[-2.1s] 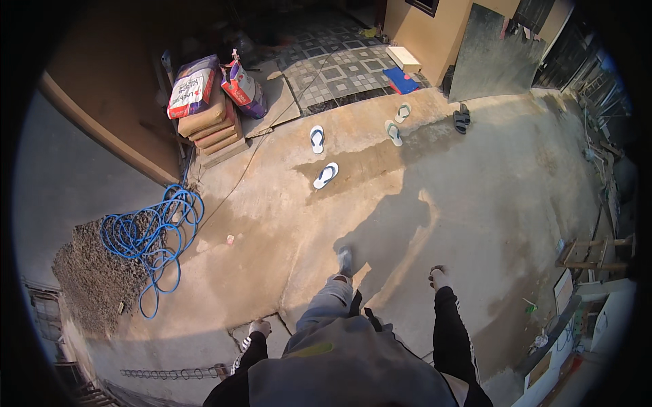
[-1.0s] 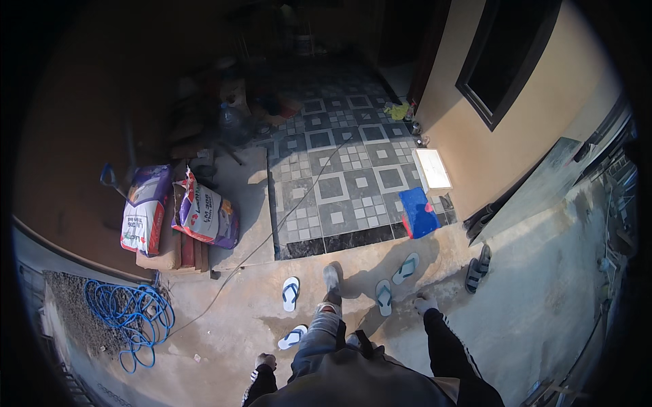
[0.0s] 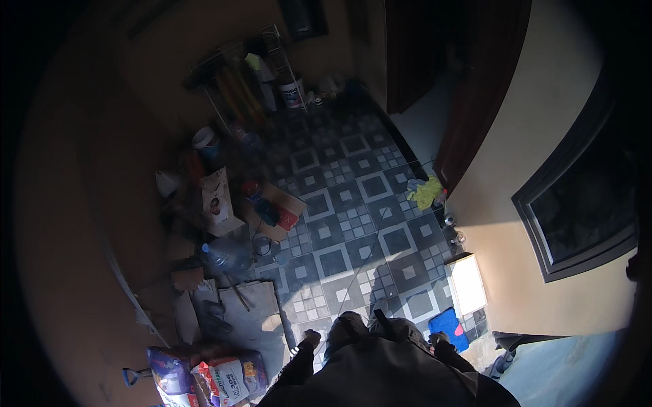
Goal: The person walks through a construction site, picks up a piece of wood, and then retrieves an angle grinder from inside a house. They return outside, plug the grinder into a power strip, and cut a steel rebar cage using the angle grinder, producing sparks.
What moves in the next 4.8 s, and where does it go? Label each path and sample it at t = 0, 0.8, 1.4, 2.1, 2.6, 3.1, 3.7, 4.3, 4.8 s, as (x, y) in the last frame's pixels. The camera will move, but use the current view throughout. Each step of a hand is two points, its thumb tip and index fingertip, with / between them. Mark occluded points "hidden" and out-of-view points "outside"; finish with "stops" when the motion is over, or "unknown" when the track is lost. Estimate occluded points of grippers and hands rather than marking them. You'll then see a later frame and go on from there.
green angle grinder with cord: hidden hidden hidden hidden hidden (465, 185) (465, 185) (456, 198) (465, 171)
left hand: (319, 340)/(317, 342) (315, 149)/(316, 150) (319, 142)/(319, 145) (400, 70)/(401, 70) (420, 83)/(421, 84) (463, 73)/(463, 74) (455, 65)/(454, 67) (454, 59)/(453, 61) (461, 65)/(459, 66)
right hand: (429, 336)/(430, 335) (403, 184)/(401, 187) (418, 113)/(416, 115) (421, 127)/(420, 128) (472, 110)/(472, 115) (457, 124)/(454, 125) (468, 175)/(465, 183) (459, 191)/(451, 200) (467, 163)/(460, 171)

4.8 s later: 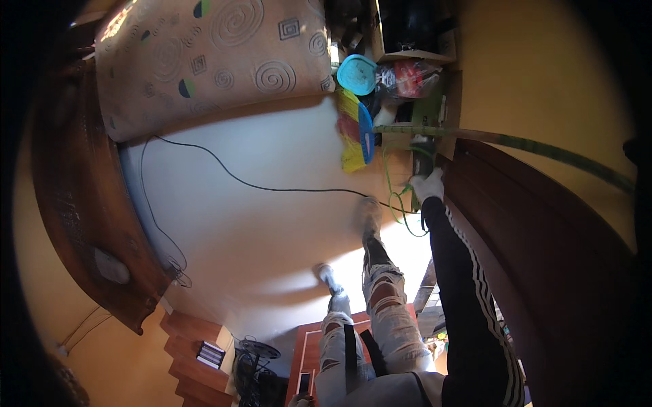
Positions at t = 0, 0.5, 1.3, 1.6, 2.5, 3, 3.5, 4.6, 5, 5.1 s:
green angle grinder with cord: (423, 163) (422, 279) (440, 345) (478, 333) (589, 242) (627, 173) hidden hidden hidden hidden
left hand: (307, 396)/(308, 392) (275, 372)/(277, 368) (386, 326)/(382, 321) (431, 316)/(422, 310) (627, 140)/(623, 134) (603, 132)/(598, 133) unknown
right hand: (415, 178)/(436, 168) (416, 315)/(437, 293) (428, 360)/(429, 354) (476, 342)/(475, 339) (592, 248)/(584, 252) (630, 183)/(626, 186) unknown

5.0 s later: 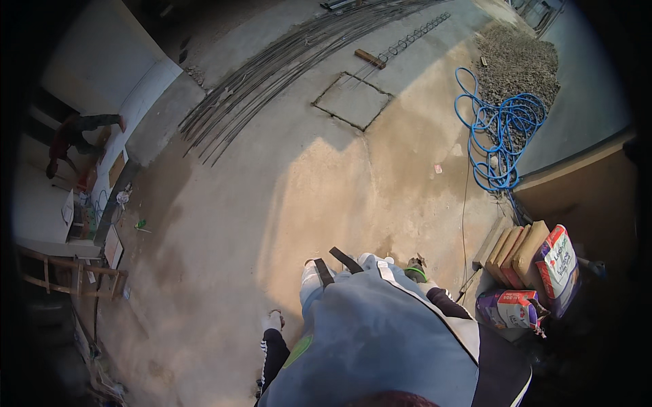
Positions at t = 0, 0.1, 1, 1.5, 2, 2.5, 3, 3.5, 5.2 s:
green angle grinder with cord: (416, 271) (411, 254) (403, 177) (432, 128) (445, 111) (474, 94) (494, 76) (507, 63) (474, 5)
left hand: (277, 312)/(280, 310) (281, 311)/(283, 311) (288, 101)/(288, 103) (331, 94)/(330, 98) (399, 32)/(399, 34) (430, 36)/(428, 39) (434, 31)/(431, 33) (485, 31)/(484, 33) (476, 6)/(474, 6)
right hand: (414, 288)/(421, 285) (410, 270)/(418, 266) (403, 182)/(407, 188) (435, 128)/(438, 136) (439, 106)/(440, 115) (486, 96)/(487, 105) (502, 81)/(505, 87) (505, 63)/(509, 68) (492, 26)/(494, 30)

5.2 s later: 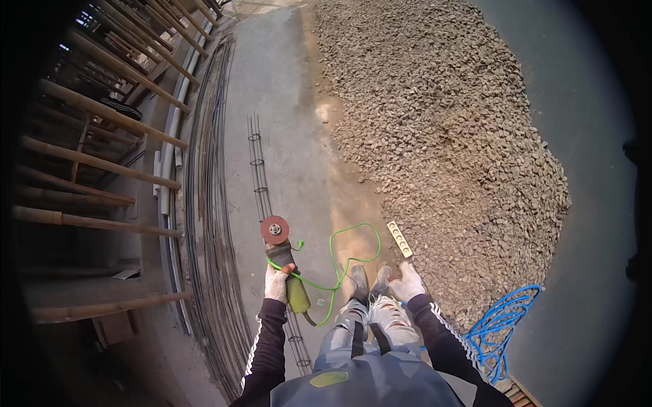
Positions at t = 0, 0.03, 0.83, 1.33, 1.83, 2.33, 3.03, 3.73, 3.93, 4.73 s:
green angle grinder with cord: (283, 260) (280, 263) (266, 343) (279, 360) (297, 388) outside outside outside outside outside
cream power strip: (399, 239) (399, 239) (398, 240) (419, 300) (459, 373) (459, 401) outside outside outside outside
left hand: (292, 265)/(286, 257) (288, 268)/(282, 261) (273, 346)/(264, 342) (286, 366)/(278, 361) (305, 392)/(294, 385) outside outside outside outside outside
right hand: (386, 280)/(394, 266) (393, 280)/(402, 268) (403, 260)/(409, 251) (422, 325)/(430, 320) (459, 389)/(463, 384) outside outside outside outside outside

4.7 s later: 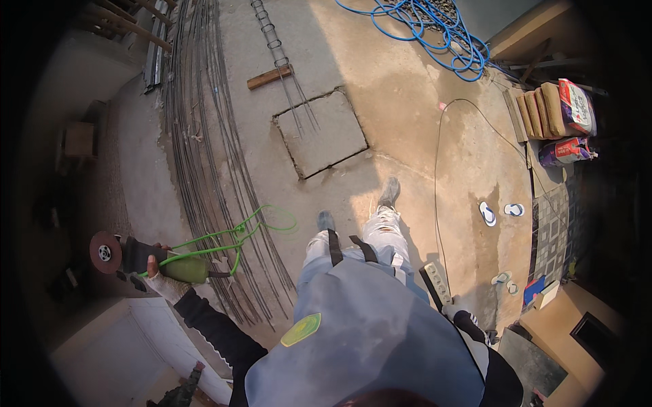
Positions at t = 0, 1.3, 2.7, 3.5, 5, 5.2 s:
green angle grinder with cord: (146, 259) (61, 231) (120, 149) (148, 140) (201, 215) (204, 215)
cream power strip: (436, 284) (326, 285) (249, 152) (257, 146) stops
left hand: (150, 256)/(156, 244) (68, 226)/(68, 213) (122, 157)/(126, 144) (151, 152)/(153, 139) (151, 166)/(152, 162) (149, 152)/(151, 148)
right hand: (444, 310)/(451, 303) (315, 313)/(324, 308) (241, 168)/(254, 165) (149, 165)/(161, 144) (196, 231)/(206, 232) (198, 232)/(208, 232)

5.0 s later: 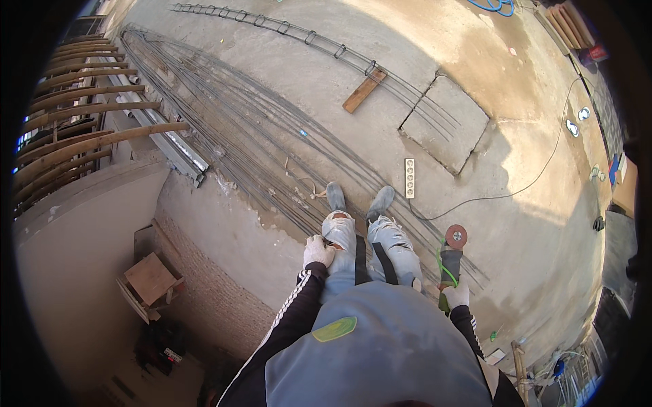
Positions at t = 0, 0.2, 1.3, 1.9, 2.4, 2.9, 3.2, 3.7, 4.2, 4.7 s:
green angle grinder with cord: (451, 263) (450, 262) (385, 165) (391, 135) (393, 143) stops
left hand: (328, 246)/(323, 241) (323, 228)/(319, 222) (313, 161)/(317, 151) (315, 161)/(318, 153) (319, 161)/(320, 152) (277, 181)/(280, 176) (283, 180)/(283, 180) (271, 178)/(272, 178) (301, 183)/(303, 180) (276, 177)/(276, 176)
right hand: (441, 286)/(452, 281) (440, 286)/(449, 280) (377, 181)/(387, 185) (383, 148)/(398, 149) (384, 159)/(398, 156) (311, 195)/(317, 194) (313, 195)/(314, 194) (308, 199)/(309, 196) (327, 222)/(328, 221) (293, 215)/(293, 209)

